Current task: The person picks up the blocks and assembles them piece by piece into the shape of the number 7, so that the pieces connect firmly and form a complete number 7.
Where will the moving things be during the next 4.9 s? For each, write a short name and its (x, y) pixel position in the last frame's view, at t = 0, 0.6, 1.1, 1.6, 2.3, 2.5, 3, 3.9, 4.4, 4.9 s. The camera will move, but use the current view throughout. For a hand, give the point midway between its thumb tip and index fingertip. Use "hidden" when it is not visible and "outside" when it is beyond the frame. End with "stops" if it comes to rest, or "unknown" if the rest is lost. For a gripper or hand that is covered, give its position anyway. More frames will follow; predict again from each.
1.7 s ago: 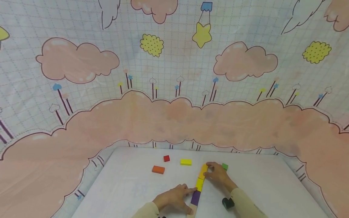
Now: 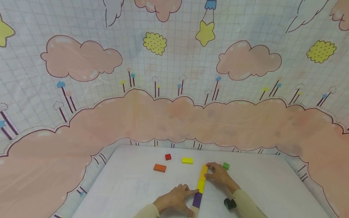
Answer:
small green cube: (226, 165) (226, 165) (226, 165) (225, 166) (225, 166) (225, 166) (226, 166) (224, 163) (219, 159) (215, 159)
right hand: (202, 170) (211, 164) (219, 162) (223, 164) (224, 166) (225, 166) (224, 167) (222, 163) (217, 160) (213, 160)

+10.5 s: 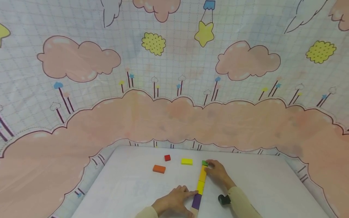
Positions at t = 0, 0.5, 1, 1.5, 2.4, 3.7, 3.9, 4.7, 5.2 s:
left hand: (193, 203) (193, 203) (193, 202) (193, 198) (183, 175) (178, 158) (178, 158) (179, 160) (180, 162)

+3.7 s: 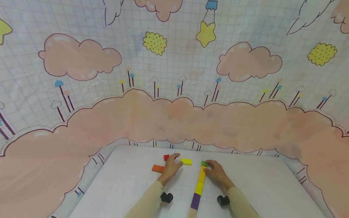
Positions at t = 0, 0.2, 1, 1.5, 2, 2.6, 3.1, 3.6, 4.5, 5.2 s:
yellow rectangular block: (186, 162) (186, 162) (186, 162) (186, 161) (186, 162) (191, 161) (194, 161) stops
left hand: (178, 158) (177, 158) (178, 160) (179, 162) (179, 162) (183, 161) (187, 161) stops

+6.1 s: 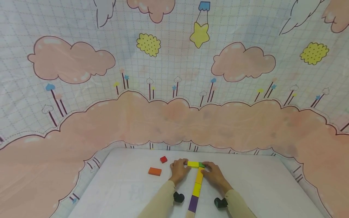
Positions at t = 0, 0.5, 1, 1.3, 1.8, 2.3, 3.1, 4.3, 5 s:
left hand: (186, 163) (185, 162) (183, 157) (181, 155) (175, 153) (165, 152) (152, 162) (149, 170) (148, 171)

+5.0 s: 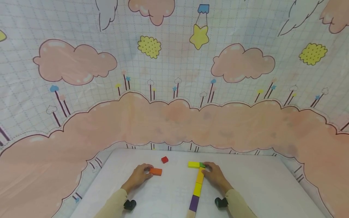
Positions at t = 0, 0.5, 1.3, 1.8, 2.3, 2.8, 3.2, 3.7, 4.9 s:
dark orange rectangular block: (155, 171) (155, 168) (163, 164) (168, 163) (174, 163) (178, 164) (180, 163) stops
left hand: (149, 171) (150, 168) (157, 165) (162, 163) (168, 164) (172, 164) (175, 164) stops

